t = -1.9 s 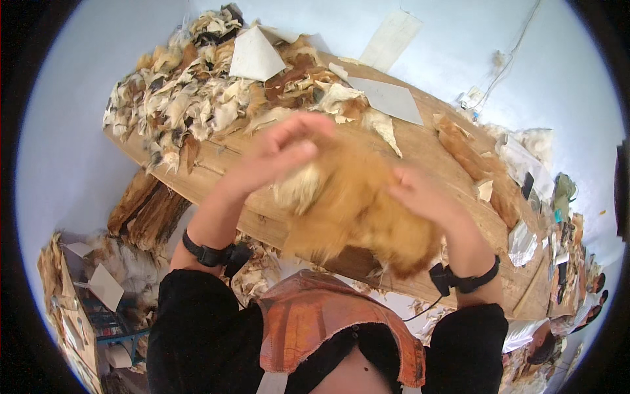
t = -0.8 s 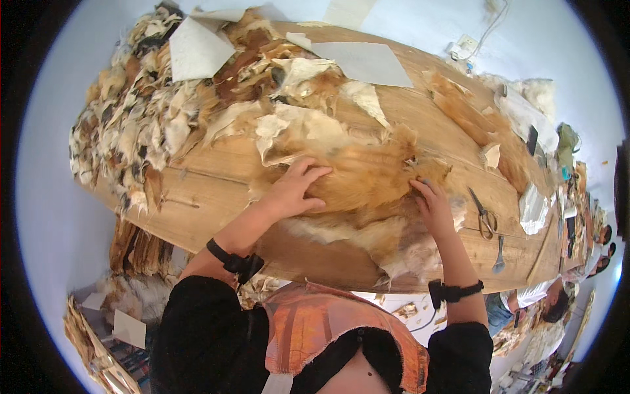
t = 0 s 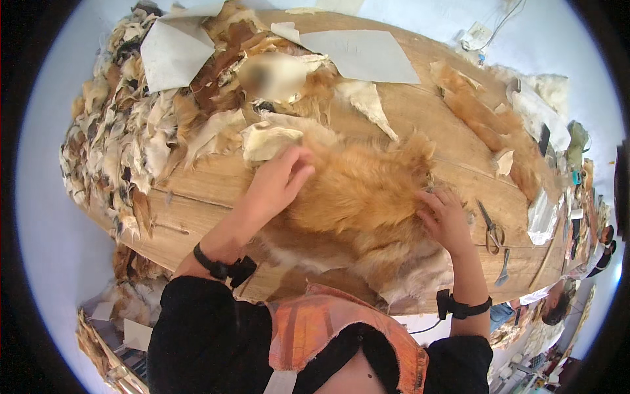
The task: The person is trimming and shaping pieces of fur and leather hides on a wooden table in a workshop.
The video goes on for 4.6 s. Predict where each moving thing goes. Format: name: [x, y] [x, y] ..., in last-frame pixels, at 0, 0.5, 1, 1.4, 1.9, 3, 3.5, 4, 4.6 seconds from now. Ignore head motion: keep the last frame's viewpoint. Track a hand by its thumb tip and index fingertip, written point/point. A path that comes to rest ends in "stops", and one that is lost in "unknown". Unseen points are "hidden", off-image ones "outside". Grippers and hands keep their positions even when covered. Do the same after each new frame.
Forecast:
golden-brown fur pelt: [354, 185] [301, 109] [231, 102] stops
tan pelt with cream leather back: [359, 251] [359, 251] [359, 244] [358, 295] [358, 242] [338, 257] stops
left hand: [311, 174]/[308, 160] [198, 97]/[208, 89] [271, 234]/[270, 227] [241, 232]/[243, 224] [303, 224]/[298, 194] [322, 238]/[324, 206] [334, 214]/[327, 203] [337, 201]/[324, 195] [297, 197]/[281, 195]
right hand: [428, 206]/[426, 193] [440, 144]/[441, 124] [413, 270]/[416, 264] [440, 248]/[440, 241] [424, 227]/[428, 205] [370, 225]/[386, 198] [368, 209]/[379, 209] [379, 186]/[383, 182] [426, 206]/[432, 203]

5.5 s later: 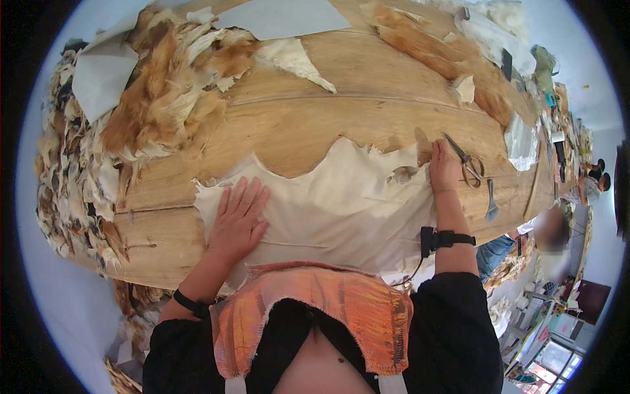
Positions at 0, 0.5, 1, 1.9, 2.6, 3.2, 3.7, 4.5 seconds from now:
tan pelt with cream leather back: [330, 215] [325, 214] [318, 214] [334, 208] [354, 217] [326, 213] [331, 220] [319, 203]
left hand: [266, 223]/[265, 190] [262, 221]/[262, 189] [259, 224]/[262, 192] [253, 222]/[258, 191] [299, 221]/[302, 185] [396, 266]/[409, 220] [395, 269]/[421, 227] [306, 205]/[299, 176]
right hand: [432, 145]/[434, 147] [398, 146]/[398, 144] [404, 134]/[410, 139] [424, 136]/[426, 140] [422, 165]/[420, 158] [375, 172]/[379, 166] [391, 171]/[395, 166] [375, 221]/[366, 204]

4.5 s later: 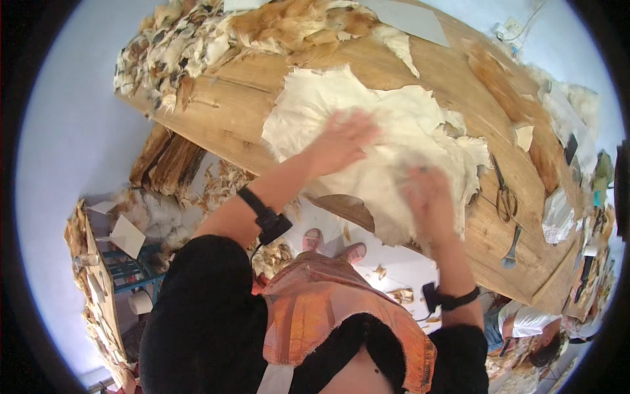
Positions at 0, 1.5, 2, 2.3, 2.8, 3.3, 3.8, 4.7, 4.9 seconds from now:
tan pelt with cream leather back: [369, 148] [389, 155] [386, 153] [379, 150] [366, 156] [363, 174] [366, 163] stops
left hand: [357, 147]/[365, 120] [453, 198]/[471, 179] [452, 200]/[471, 180] [450, 197]/[467, 176] [297, 117]/[288, 94] [294, 198]/[304, 163] [334, 161]/[349, 134] [359, 114]/[350, 106] [357, 111]/[347, 104]
right hand: [407, 190]/[407, 168] [459, 240]/[457, 230] [428, 240]/[428, 235] [439, 244]/[435, 235] [449, 171]/[460, 151] [403, 234]/[414, 207] [384, 197]/[385, 168] [423, 120]/[428, 121] [437, 123]/[441, 125]

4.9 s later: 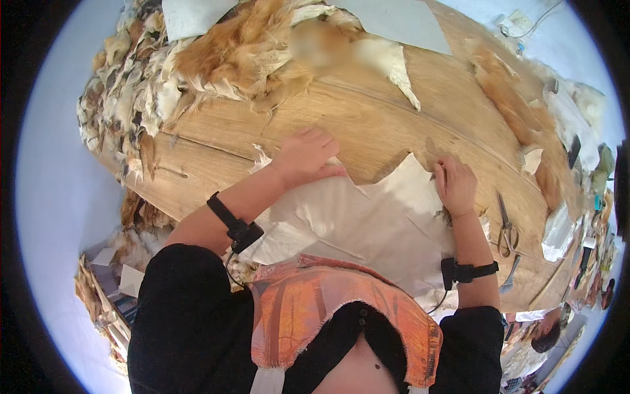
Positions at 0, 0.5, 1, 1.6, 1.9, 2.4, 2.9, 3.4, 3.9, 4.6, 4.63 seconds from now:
tan pelt with cream leather back: [359, 222] [350, 218] [348, 219] [353, 228] [363, 227] [379, 211] [389, 206] [380, 213] [384, 219] [376, 197] [380, 194]
left hand: [343, 162]/[329, 152] [307, 129]/[295, 127] [287, 135]/[274, 137] [292, 218]/[290, 182] [262, 254]/[282, 245] [281, 179]/[275, 177] [287, 177]/[282, 167] [325, 166]/[321, 155] [360, 219]/[368, 183] [284, 187]/[289, 176] [285, 179]/[289, 169]
right hand: [438, 161]/[441, 161] [465, 160]/[466, 159] [480, 179]/[481, 177] [427, 257]/[435, 230] [435, 302]/[428, 288] [465, 238]/[460, 236] [462, 238]/[466, 226] [465, 231]/[473, 226] [427, 220]/[432, 196] [456, 247]/[456, 234] [459, 242]/[459, 229]

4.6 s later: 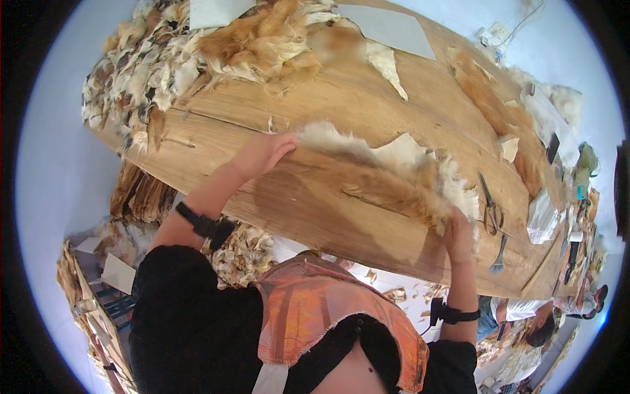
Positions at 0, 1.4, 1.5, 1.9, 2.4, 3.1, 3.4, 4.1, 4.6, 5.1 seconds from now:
tan pelt with cream leather back: [374, 172] [365, 187] [368, 189] [366, 212] [371, 208] [374, 210] [379, 206] [359, 211] [369, 203] [369, 203]
large metal scissors: [490, 206] [490, 206] [490, 206] [490, 206] [490, 206] [501, 197] stops
metal fur comb with flared head: [499, 256] [499, 256] [499, 256] [499, 256] [499, 256] [492, 256] [489, 256] [543, 238] stops
long wooden ruler: [539, 270] [539, 270] [539, 270] [539, 270] [539, 270] [539, 270] [539, 270] [539, 270] [540, 265] [500, 188]
small dark fur knife: hidden hidden hidden hidden hidden hidden hidden hidden [541, 270] [501, 236]
left hand: [290, 154]/[294, 145] [282, 149]/[281, 132] [287, 151]/[285, 142] [261, 210]/[261, 200] [319, 208]/[310, 176] [377, 218]/[386, 185] [436, 252]/[453, 223] [428, 238]/[435, 224] [452, 236]/[459, 226] [456, 259]/[467, 244]
right hand: [447, 222]/[446, 211] [449, 202]/[457, 188] [448, 201]/[452, 192] [446, 281]/[450, 273] [443, 268]/[445, 247] [493, 207]/[501, 198] [492, 249]/[499, 244] [519, 255]/[522, 246] [538, 268]/[536, 267] [497, 238]/[504, 233]

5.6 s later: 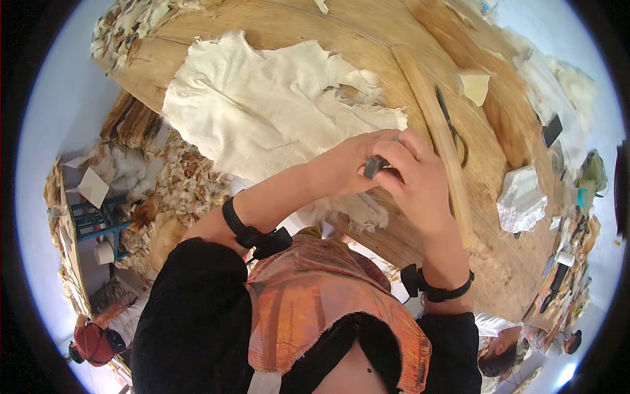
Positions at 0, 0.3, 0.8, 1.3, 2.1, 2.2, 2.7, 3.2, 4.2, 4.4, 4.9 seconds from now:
long wooden ruler: [439, 138] [439, 138] [439, 138] [439, 138] [439, 138] [439, 138] [440, 134] [268, 105] [256, 112] stops
small dark fur knife: [374, 166] [365, 151] [376, 156] [391, 165] [454, 151] [468, 147] [470, 189] [317, 120] [319, 128] stops
left hand: [391, 177]/[407, 145] [376, 171]/[381, 159] [381, 170]/[385, 153] [384, 184]/[389, 169] [388, 189]/[401, 143] [343, 143]/[341, 97] [308, 184]/[316, 161] [357, 198]/[359, 178] stops
right hand: [373, 175]/[380, 154] [388, 172]/[395, 159] [388, 177]/[393, 173] [401, 175]/[404, 174] [427, 154]/[424, 148] [451, 152]/[454, 146] [460, 191]/[467, 162] [316, 133]/[303, 105] [318, 139]/[302, 115] stops

